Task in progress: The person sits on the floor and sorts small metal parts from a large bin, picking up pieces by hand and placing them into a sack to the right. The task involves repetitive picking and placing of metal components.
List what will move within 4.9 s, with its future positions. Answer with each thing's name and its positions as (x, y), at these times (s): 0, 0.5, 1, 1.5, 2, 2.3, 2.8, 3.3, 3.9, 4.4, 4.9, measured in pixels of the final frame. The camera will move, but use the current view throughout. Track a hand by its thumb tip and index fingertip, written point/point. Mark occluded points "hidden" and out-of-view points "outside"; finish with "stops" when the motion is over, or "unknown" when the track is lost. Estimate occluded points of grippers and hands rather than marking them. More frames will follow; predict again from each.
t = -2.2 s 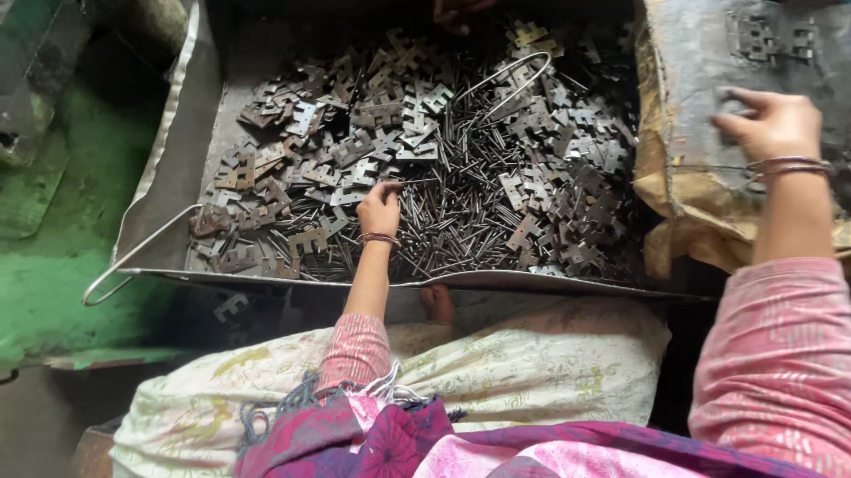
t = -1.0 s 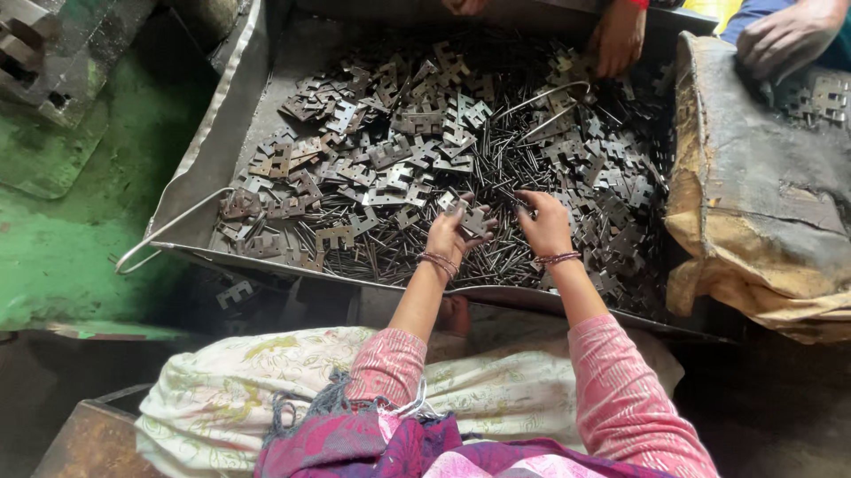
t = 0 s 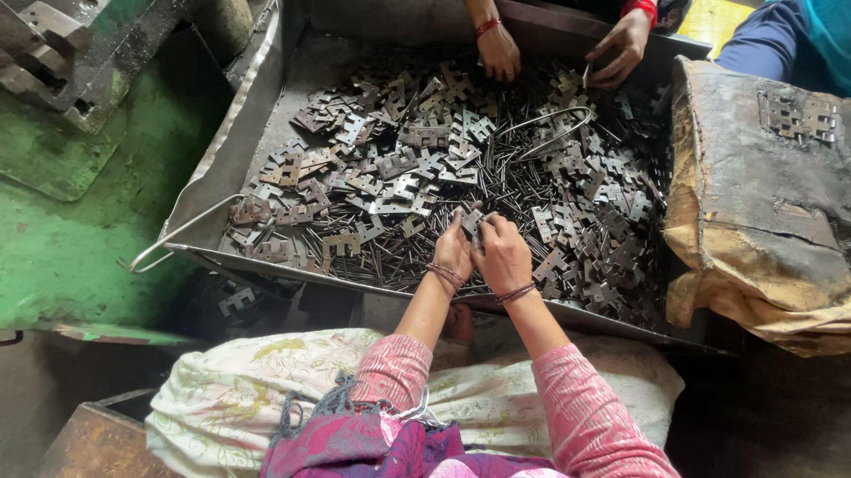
notched metal hinge plates: (473, 222) (477, 228) (482, 240) (473, 244) (485, 257) (503, 254) (521, 254) (525, 265) (573, 251) (661, 232) (765, 210)
left hand: (455, 211)/(479, 205) (463, 217)/(481, 207) (465, 222)/(484, 218) (478, 230)/(483, 233) (487, 231)/(492, 243) (508, 243)/(516, 249) (525, 249)/(535, 236) (524, 254)/(538, 244) (570, 249)/(574, 235) (481, 232)/(487, 227) (393, 204)/(385, 188)
right hand: (476, 241)/(482, 224) (483, 236)/(488, 220) (491, 226)/(489, 199) (487, 233)/(480, 214) (495, 273)/(495, 226) (517, 276)/(524, 236) (533, 285)/(550, 254) (531, 290)/(550, 261) (590, 268)/(597, 248) unknown

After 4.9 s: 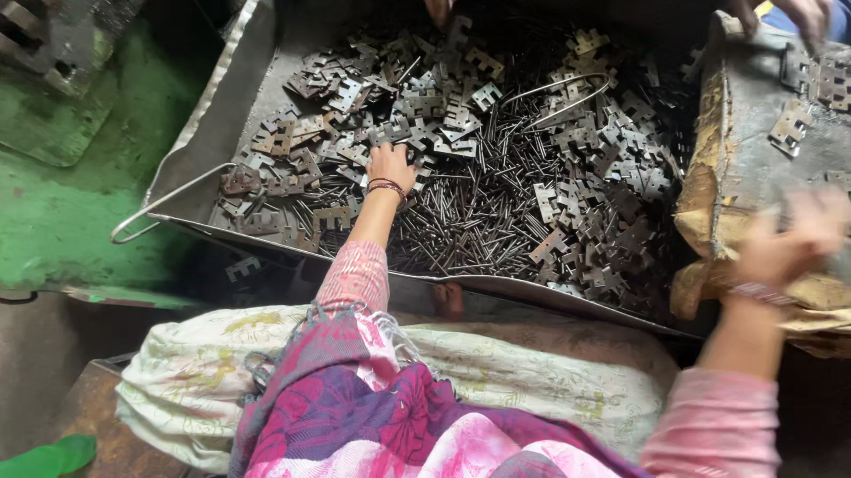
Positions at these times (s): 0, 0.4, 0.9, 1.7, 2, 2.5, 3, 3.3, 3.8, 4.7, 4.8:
notched metal hinge plate: hidden hidden hidden (390, 136) (387, 149) hidden hidden hidden hidden (495, 224) (495, 225)
brownish notched hinge plate: (547, 246) (542, 239) hidden hidden hidden (564, 233) (562, 236) (557, 239) (558, 237) (556, 250) (558, 250)
bunch of thin steel pins: hidden (533, 220) hidden hidden hidden (559, 229) (555, 219) (553, 221) (558, 220) hidden hidden
left hand: (411, 168)/(404, 151) (414, 180)/(416, 166) (408, 175)/(429, 156) (396, 154)/(390, 142) (381, 165)/(383, 151) (470, 200)/(476, 197) (454, 210)/(453, 207) (429, 199)/(432, 198) (451, 204)/(451, 200) (505, 237)/(503, 223) (505, 236)/(501, 222)

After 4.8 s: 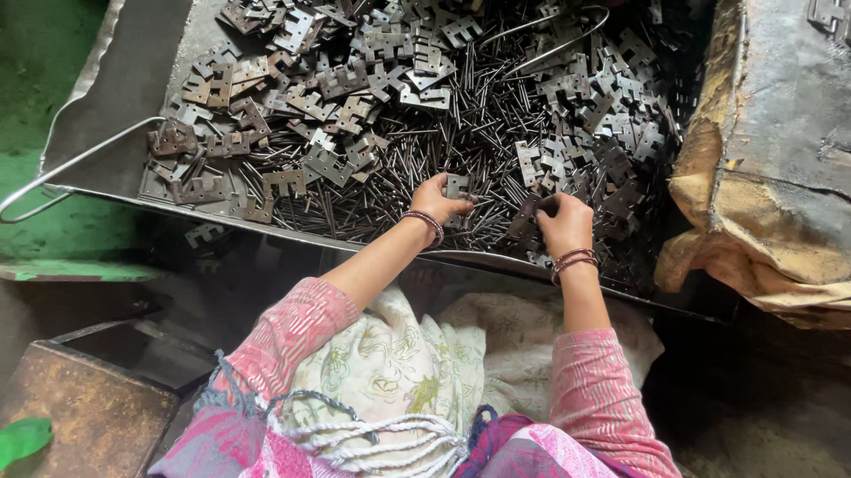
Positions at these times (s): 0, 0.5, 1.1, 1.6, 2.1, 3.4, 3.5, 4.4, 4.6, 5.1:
notched metal hinge plate: (457, 190) (460, 204) (465, 196) (467, 195) (597, 152) hidden hidden hidden hidden hidden
brownish notched hinge plate: (527, 215) (470, 188) (473, 198) (469, 198) (597, 152) hidden hidden hidden hidden hidden
notched metal hinge plate: hidden hidden hidden hidden hidden (377, 153) (379, 155) (445, 180) (454, 187) (457, 188)
left hand: (469, 203)/(465, 187) (453, 175)/(466, 184) (461, 184)/(468, 175) (466, 192)/(471, 164) (433, 167)/(439, 146) (387, 172)/(375, 138) (387, 172)/(379, 141) (446, 157)/(448, 149) (460, 177)/(461, 169) (452, 176)/(458, 171)
right hand: (537, 211)/(543, 203) (483, 206)/(490, 192) (481, 209)/(488, 191) (465, 213)/(479, 183) (599, 169)/(614, 141) (452, 196)/(450, 188) (449, 205)/(448, 192) (488, 188)/(485, 179) (466, 187)/(471, 172) (512, 166)/(525, 160)

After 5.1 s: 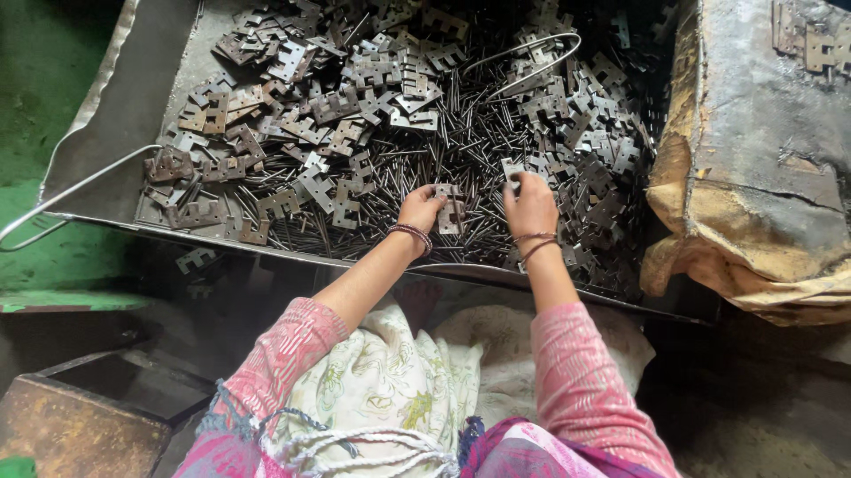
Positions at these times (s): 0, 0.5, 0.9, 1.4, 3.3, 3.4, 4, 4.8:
notched metal hinge plate: (513, 174) (519, 180) (524, 172) (463, 205) hidden hidden hidden hidden
notched metal hinge plates: hidden hidden hidden hidden (322, 169) (321, 170) (422, 171) (480, 176)
bunch of thin steel pins: hidden hidden hidden hidden hidden hidden (513, 212) (533, 210)
left hand: (444, 197)/(450, 191) (443, 195)/(447, 187) (440, 192)/(446, 184) (442, 194)/(449, 183) (361, 201)/(345, 188) (362, 207)/(340, 185) (411, 172)/(412, 167) (463, 182)/(478, 183)
right hand: (503, 186)/(515, 180) (505, 194)/(521, 184) (509, 192)/(513, 178) (461, 215)/(464, 191) unknown

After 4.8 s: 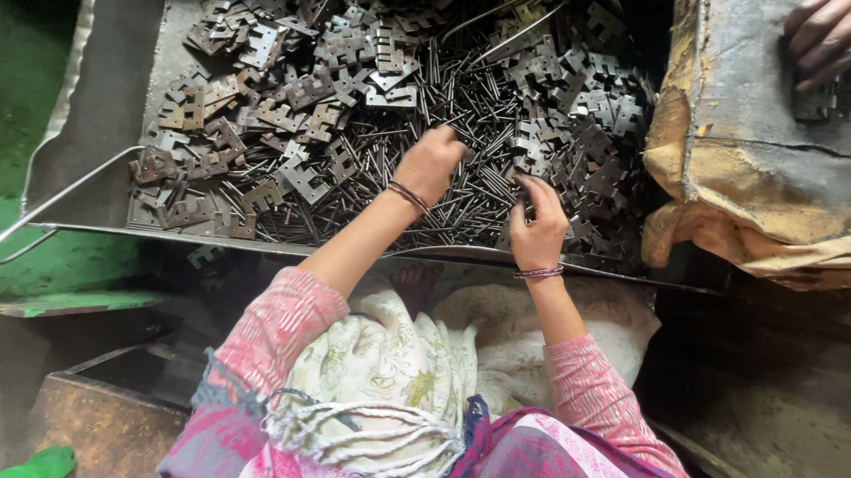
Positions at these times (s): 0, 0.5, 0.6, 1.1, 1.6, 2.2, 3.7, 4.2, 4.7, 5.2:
notched metal hinge plates: (464, 151) (458, 176) (457, 181) (452, 203) (451, 201) (449, 196) (442, 174) (444, 170) hidden hidden
left hand: (447, 159)/(462, 159) (498, 195)/(494, 192) (495, 191)/(493, 187) (457, 193)/(460, 190) (454, 191)/(458, 182) (448, 184)/(455, 177) (427, 163)/(437, 158) (443, 166)/(448, 151) (319, 155)/(309, 148) (349, 154)/(339, 135)
right hand: (522, 201)/(521, 176) (551, 196)/(558, 172) (555, 197)/(563, 175) (466, 229)/(472, 166) (455, 229)/(460, 168) (526, 155)/(531, 139) (436, 190)/(456, 179) (444, 192)/(454, 158) unknown

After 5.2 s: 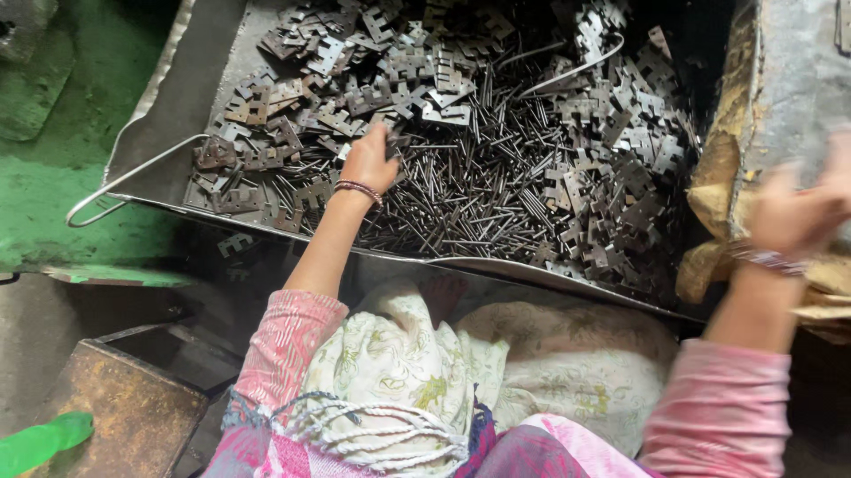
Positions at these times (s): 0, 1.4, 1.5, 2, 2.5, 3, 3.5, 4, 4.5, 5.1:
notched metal hinge plates: (391, 138) (463, 193) (464, 192) (460, 197) (469, 193) (468, 179) (496, 175) hidden hidden outside
left hand: (392, 160)/(385, 141) (475, 203)/(473, 191) (475, 200)/(473, 190) (462, 187)/(469, 181) (466, 178)/(476, 174) (466, 176)/(476, 165) (489, 186)/(493, 165) (339, 178)/(333, 165) (339, 178)/(337, 162) (460, 175)/(488, 155)

